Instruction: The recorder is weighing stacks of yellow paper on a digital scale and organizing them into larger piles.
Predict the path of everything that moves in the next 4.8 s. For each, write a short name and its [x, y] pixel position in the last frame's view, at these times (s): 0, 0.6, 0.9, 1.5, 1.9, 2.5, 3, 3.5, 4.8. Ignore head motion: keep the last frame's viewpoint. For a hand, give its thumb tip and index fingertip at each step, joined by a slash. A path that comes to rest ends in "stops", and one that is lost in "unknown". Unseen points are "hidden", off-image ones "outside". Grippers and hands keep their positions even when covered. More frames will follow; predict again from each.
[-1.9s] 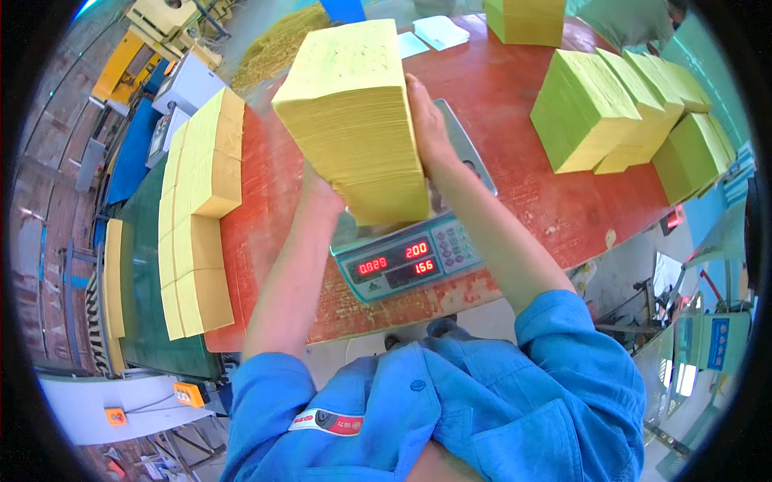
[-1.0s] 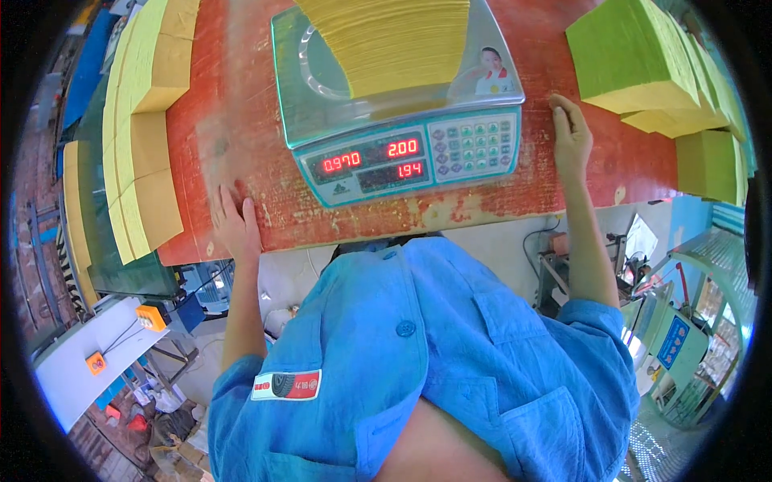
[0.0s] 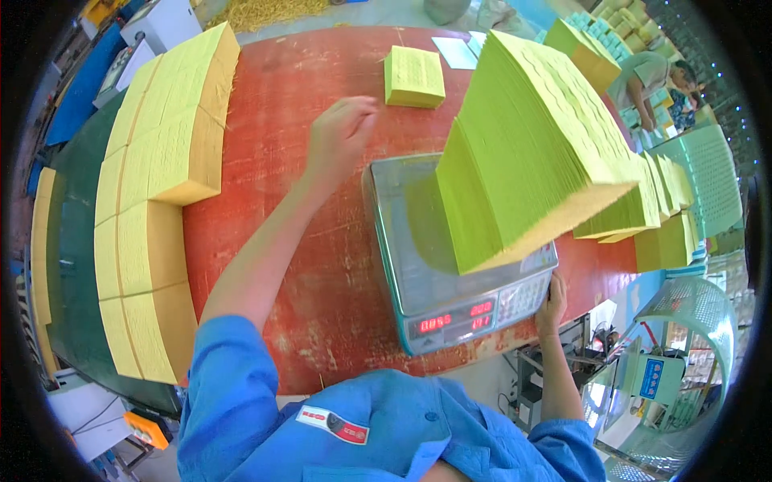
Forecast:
tall yellow paper stack: [525, 157] [525, 157] [525, 157] [525, 157] [525, 157] [525, 157] [525, 157] [525, 157] [492, 147]
thin bunch of yellow sheets: [415, 70] [416, 67] [417, 44] [306, 255] [423, 441] [501, 399] [578, 61] [555, 68] [553, 76]
left hand: [373, 120]/[372, 111] [412, 87]/[409, 84] [396, 49]/[394, 49] [224, 262]/[236, 246] [346, 424]/[349, 398] [409, 399]/[412, 377] [540, 32]/[530, 40] [511, 42]/[498, 47] [558, 34]/[555, 59]
right hand: [548, 287]/[549, 273] [548, 290]/[549, 275] [545, 288]/[546, 276] [547, 308]/[572, 285] [442, 378]/[441, 377] [530, 337]/[524, 295] [605, 54]/[588, 51] [574, 59]/[575, 70] [578, 56]/[563, 44]

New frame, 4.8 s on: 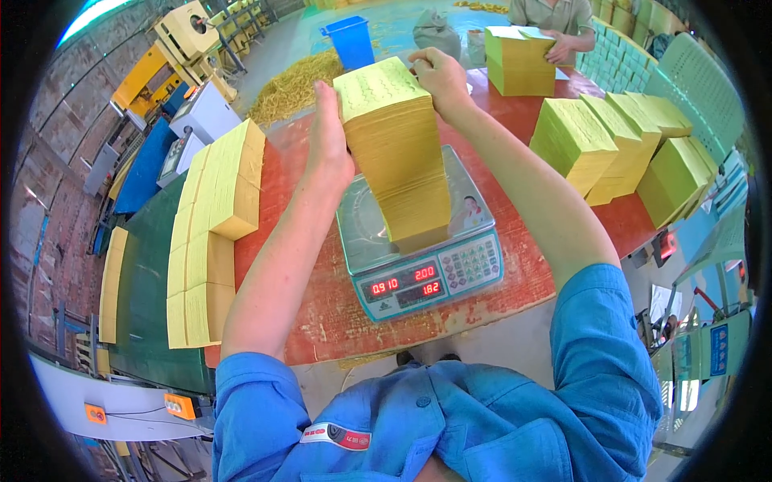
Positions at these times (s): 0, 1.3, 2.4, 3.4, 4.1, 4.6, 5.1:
tall yellow paper stack: [396, 154] [394, 185] [362, 186] [282, 312] [326, 315] [263, 281] [454, 253]
left hand: [318, 84]/[360, 84] [296, 334]/[283, 318] [346, 123]/[361, 137] [237, 372]/[219, 352] [288, 382]/[273, 374] [208, 335]/[222, 321] [451, 233]/[454, 183]
right hand: [417, 62]/[411, 60] [533, 234]/[532, 222] [472, 236]/[463, 228] [336, 321]/[326, 286] [328, 315]/[324, 278] [310, 306]/[326, 265] [562, 270]/[554, 245]

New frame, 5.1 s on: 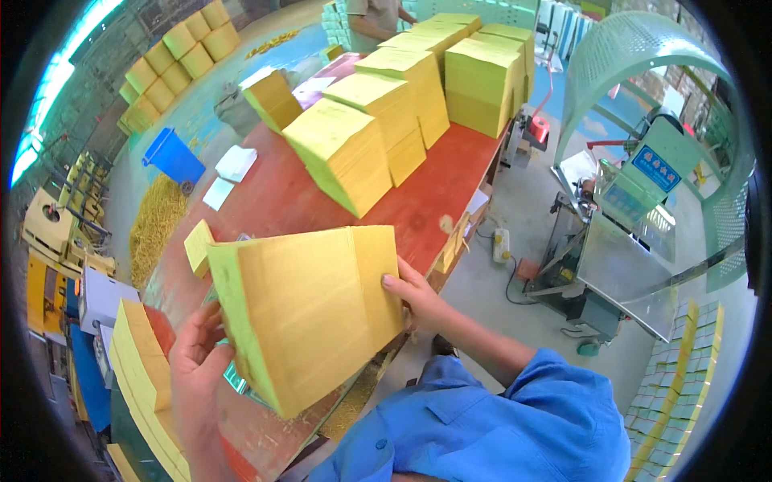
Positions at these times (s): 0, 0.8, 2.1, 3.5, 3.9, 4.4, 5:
tall yellow paper stack: [311, 311] [282, 238] [277, 246] [289, 212] [281, 220] [273, 229] [270, 225]
left hand: [224, 346]/[210, 299] [230, 230]/[245, 226] [306, 256]/[283, 251] [340, 227]/[321, 223] [337, 233]/[311, 231] [332, 242]/[309, 238] [328, 247]/[305, 243]
right hand: [381, 279]/[371, 254] [331, 214]/[325, 224] [436, 147]/[441, 136] [428, 146]/[437, 130] [432, 162]/[437, 149] [434, 151]/[438, 136] outside

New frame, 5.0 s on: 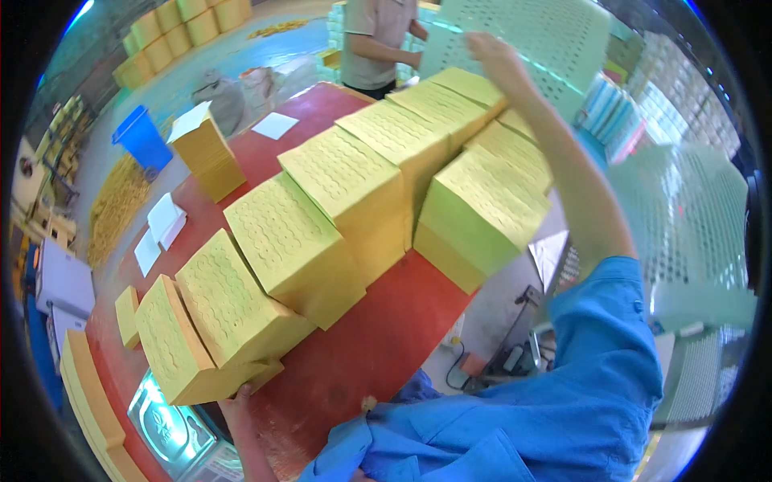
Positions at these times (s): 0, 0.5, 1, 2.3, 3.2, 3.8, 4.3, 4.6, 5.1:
tall yellow paper stack: [183, 352] [174, 363] [173, 363] [144, 292] [138, 278] [162, 263] stops
embossed yellow paper stack: [235, 305] [235, 305] [228, 302] [189, 239] [184, 228] [196, 232] stops
embossed yellow paper stack: [296, 249] [296, 249] [285, 243] [243, 205] [230, 196] [236, 204] stops
embossed yellow paper stack: [352, 196] [352, 196] [342, 191] [292, 166] [282, 159] [275, 175] stops
embossed yellow paper stack: [401, 147] [401, 147] [395, 146] [344, 127] [328, 127] [309, 148] stops
embossed yellow paper stack: [440, 113] [440, 113] [432, 112] [383, 103] [366, 102] [341, 133] stops
embossed yellow paper stack: [472, 90] [474, 99] [469, 96] [420, 89] [398, 83] [362, 124] stops
left hand: [243, 388]/[221, 373] [251, 403]/[232, 386] [256, 397]/[236, 383] [200, 333]/[186, 320] [184, 318]/[168, 307] [207, 342]/[173, 336] outside/[183, 478] outside [130, 479]/[122, 470]
right hand: [463, 43]/[463, 44] [484, 81]/[480, 101] [479, 97]/[481, 110] [426, 75]/[432, 89] [419, 64]/[422, 82] [436, 44]/[435, 44] [260, 336]/[213, 321] outside outside

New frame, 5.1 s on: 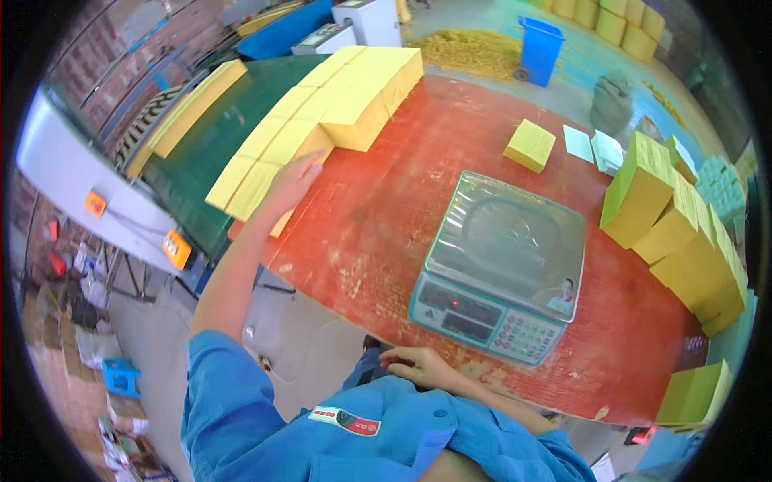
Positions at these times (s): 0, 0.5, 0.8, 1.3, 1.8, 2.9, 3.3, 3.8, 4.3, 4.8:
short yellow paper stack: [355, 120] [362, 122] [364, 166] [334, 301] stops
left hand: [322, 168]/[324, 154] [373, 112]/[368, 96] [366, 156]/[370, 138] [324, 305]/[346, 282] [327, 300]/[350, 283] [333, 303]/[353, 282] unknown
right hand: [392, 367]/[384, 356] [392, 333]/[395, 322] [388, 331]/[392, 320] [374, 322]/[391, 306] [367, 375]/[375, 373] [348, 349]/[352, 349] [346, 325]/[356, 323] [348, 325]/[357, 324] [358, 340]/[366, 341] [359, 350]/[369, 347]

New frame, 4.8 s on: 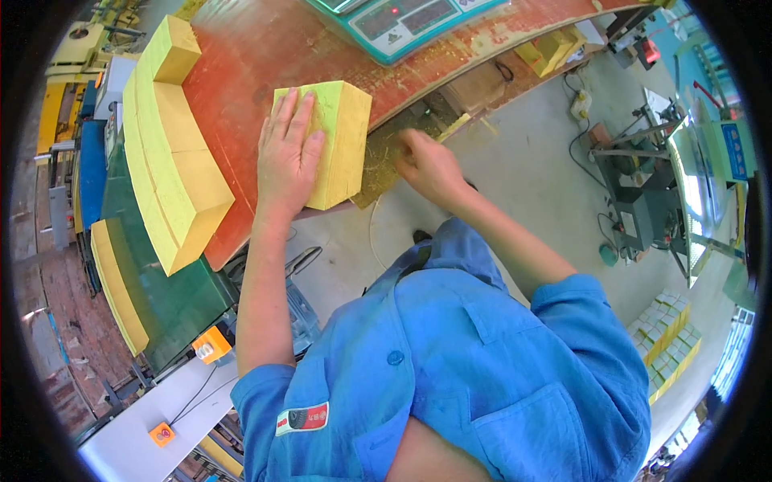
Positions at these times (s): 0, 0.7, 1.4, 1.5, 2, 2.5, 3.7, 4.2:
right hand: [402, 161]/[406, 149] [404, 181]/[407, 172] [378, 147]/[385, 141] [368, 134]/[375, 128] [373, 152]/[375, 142] [382, 156]/[381, 161] [404, 202]/[410, 196] [381, 195]/[382, 195]

